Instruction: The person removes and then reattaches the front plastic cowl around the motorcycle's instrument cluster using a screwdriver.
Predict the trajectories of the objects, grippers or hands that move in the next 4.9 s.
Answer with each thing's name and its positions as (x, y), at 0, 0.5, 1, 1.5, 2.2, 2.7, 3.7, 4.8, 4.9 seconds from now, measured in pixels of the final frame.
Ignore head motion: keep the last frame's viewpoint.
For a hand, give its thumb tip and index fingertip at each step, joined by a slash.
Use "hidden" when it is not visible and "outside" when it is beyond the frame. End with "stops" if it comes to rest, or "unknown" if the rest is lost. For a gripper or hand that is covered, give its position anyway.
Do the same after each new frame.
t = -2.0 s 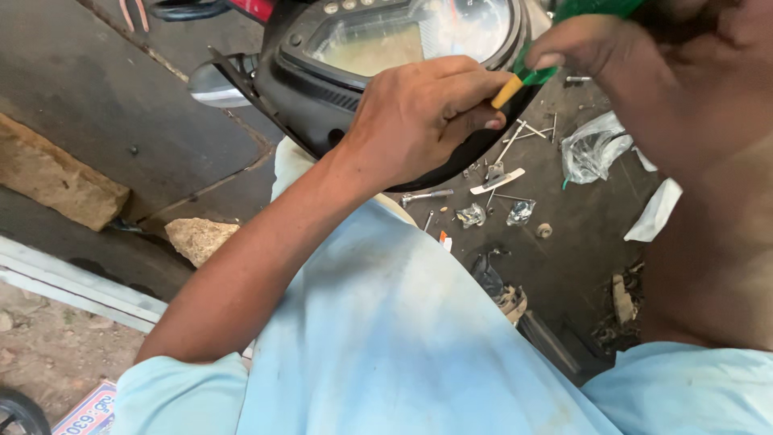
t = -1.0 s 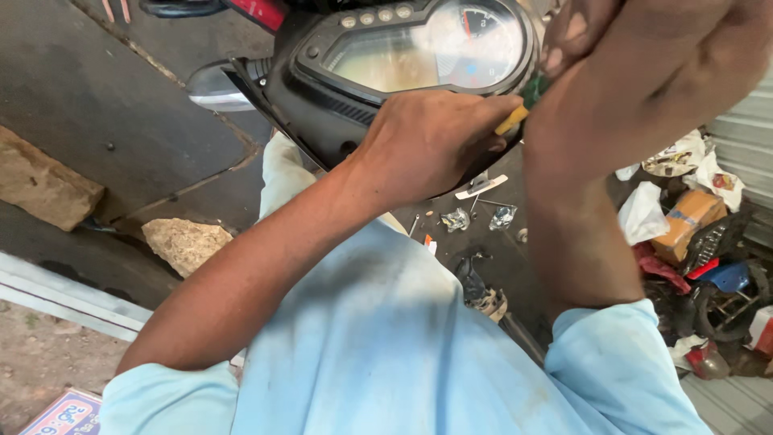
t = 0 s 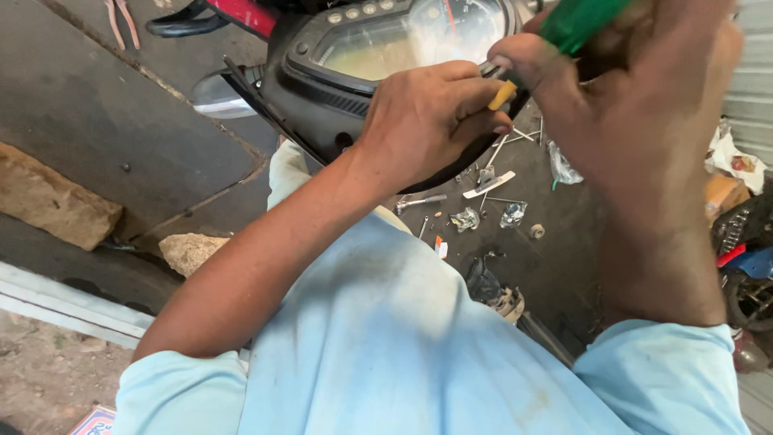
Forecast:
green-handled screwdriver with yellow shaft: (543, 51) (521, 57) (506, 55) (528, 56) (564, 58) (560, 62) (601, 62) (565, 101) (557, 105)
left hand: (506, 128)/(500, 94) (487, 121)/(490, 84) (496, 111)/(495, 83) (466, 89)/(473, 50) (299, 100)/(307, 87) (283, 99)/(295, 88) (328, 123)/(323, 109) (513, 156)/(529, 115) (520, 158)/(531, 116)
right hand: (532, 69)/(590, 19) (582, 37)/(560, 42) (561, 66)/(582, 49) unknown

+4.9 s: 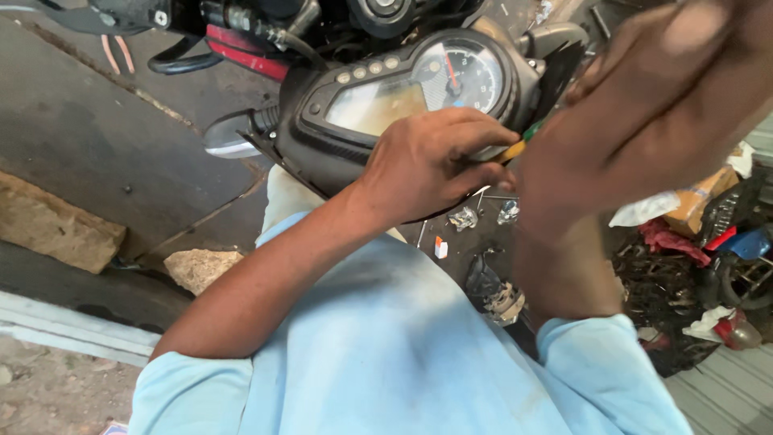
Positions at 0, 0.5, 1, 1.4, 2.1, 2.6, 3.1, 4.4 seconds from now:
green-handled screwdriver with yellow shaft: (531, 133) (589, 94) (523, 149) (546, 137) (554, 162) (535, 165) (555, 166) (554, 112)
left hand: (503, 175)/(511, 137) (492, 175)/(499, 157) (487, 179)/(500, 143) (492, 178)/(500, 153) (491, 186)/(495, 166) (491, 198)/(523, 157) (468, 122)/(476, 94) (430, 101)/(431, 96)
right hand: (690, 21)/(635, 22) (669, 114)/(586, 123) (576, 125)/(601, 92) (548, 141)/(580, 76) (481, 159)/(580, 118) (528, 182)/(615, 97) (518, 173)/(601, 88) (509, 145)/(546, 84)

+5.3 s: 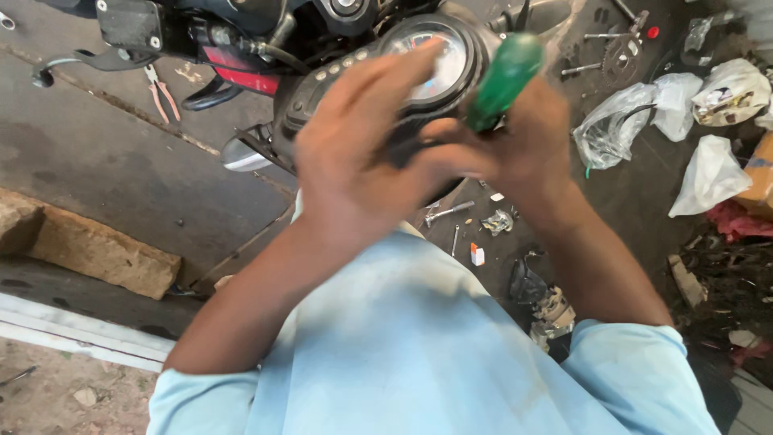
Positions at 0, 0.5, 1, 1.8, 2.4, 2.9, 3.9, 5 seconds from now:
green-handled screwdriver with yellow shaft: (490, 104) (551, 107) (535, 142) (532, 106) (486, 115) (531, 67) (486, 112) (484, 88)
left hand: (460, 158)/(412, 72) (503, 137)/(533, 100) (487, 169)/(480, 136) (484, 161)/(479, 129) (473, 157)/(476, 143) (462, 160)/(469, 145) (475, 167)/(460, 139) (467, 148)/(467, 112)
right hand: (435, 130)/(473, 106) (524, 134)/(537, 78) (482, 115)/(536, 69) (468, 89)/(550, 51) (546, 9)/(507, 23) (548, 70)/(493, 87) (469, 149)/(456, 72) (469, 110)/outside

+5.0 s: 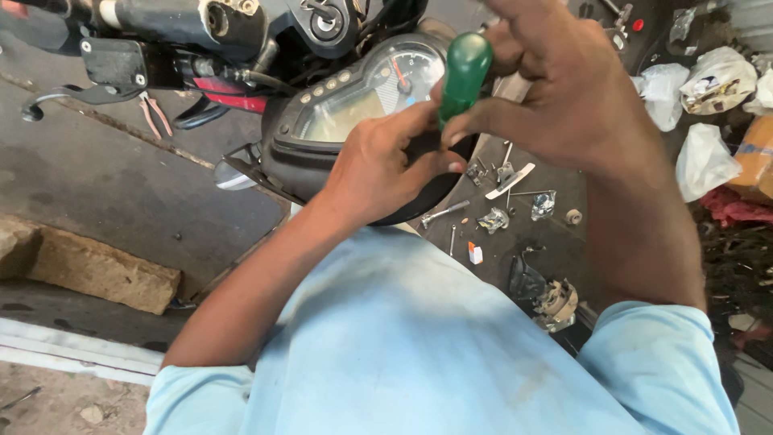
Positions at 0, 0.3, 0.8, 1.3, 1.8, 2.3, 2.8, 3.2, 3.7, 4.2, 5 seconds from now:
green-handled screwdriver with yellow shaft: (458, 97) (436, 94) (444, 97) (457, 89) (438, 93) (431, 87) (493, 76) (633, 162) (534, 164) (419, 238) (454, 239)
left hand: (448, 154)/(444, 119) (438, 145)/(448, 113) (441, 148)/(437, 120) (435, 154)/(426, 102) (425, 146)/(421, 79) (421, 139)/(426, 100) (316, 184)/(305, 154) (305, 222)/(267, 201) (336, 229)/(274, 197) (300, 235)/(332, 226) (335, 227)/(230, 178)
right hand: (444, 120)/outside (458, 138)/(444, 13) (420, 139)/(437, 19) (423, 132)/(428, 21) (439, 119)/(435, 15) (452, 135)/(439, 22) (455, 95)/(511, 6) (566, 127)/(606, 97) (486, 171)/(512, 137) (407, 240)/(389, 219) (428, 249)/(425, 236)

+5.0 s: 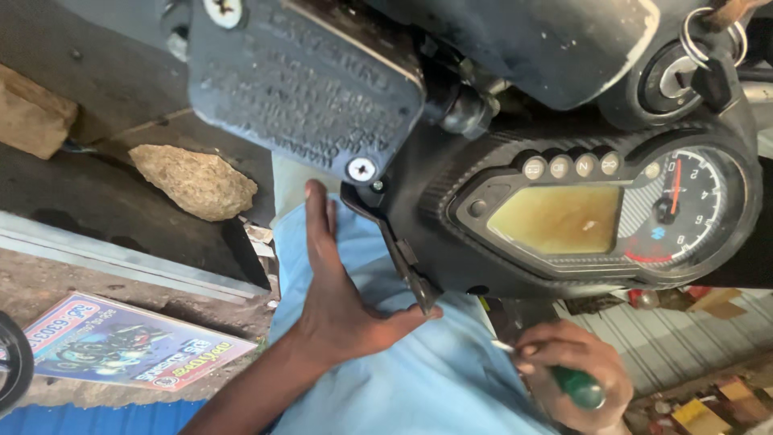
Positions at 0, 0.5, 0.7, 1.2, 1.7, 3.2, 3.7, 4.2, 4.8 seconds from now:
green-handled screwdriver with yellow shaft: (565, 379) (559, 374) (569, 383) (516, 352) (504, 326) (683, 360) (675, 359) (642, 368) outside
left hand: (434, 317)/(317, 229) (488, 277)/(414, 279) (487, 275)/(418, 280) (487, 280)/(418, 281) (494, 276)/(439, 262) (526, 300)/(533, 291) (536, 294)/(524, 296) (508, 279)/(524, 291) (521, 431)/(544, 395)
right hand: (514, 353)/(525, 349) (518, 365)/(546, 369) (527, 347)/(540, 339) (500, 314)/(505, 299) (498, 303)/(504, 282) (646, 368)/outside (642, 361)/outside (602, 380)/outside (577, 395)/outside

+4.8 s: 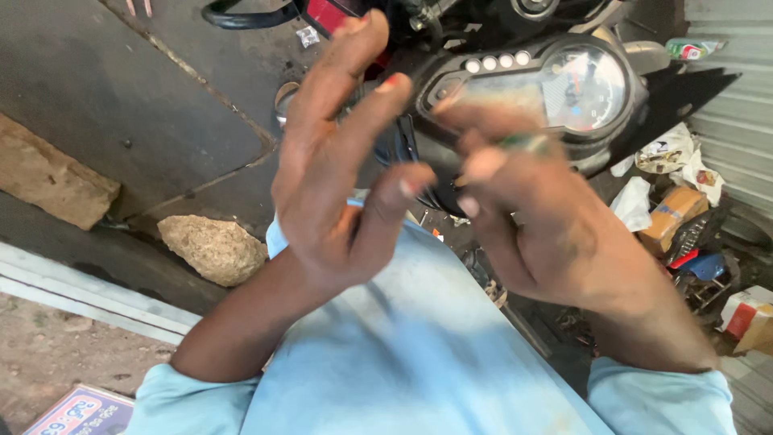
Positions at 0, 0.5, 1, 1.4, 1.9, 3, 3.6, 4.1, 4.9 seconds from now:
green-handled screwdriver with yellow shaft: (513, 147) (486, 118) (522, 133) (560, 149) (447, 173) (502, 121) (507, 191) (494, 179) (477, 165)
small silver screw: hidden hidden hidden (583, 207) (486, 122) hidden hidden hidden hidden
left hand: (413, 150)/(409, 88) (549, 146)/(521, 100) unknown
right hand: (487, 195)/(494, 148) (474, 171)/(531, 122) (586, 242)/(602, 232) (568, 242)/(580, 232) (566, 244)/(580, 238) (565, 235)/(574, 232) (636, 235)/(659, 217) (533, 215)/(498, 139) (429, 161)/(485, 97)

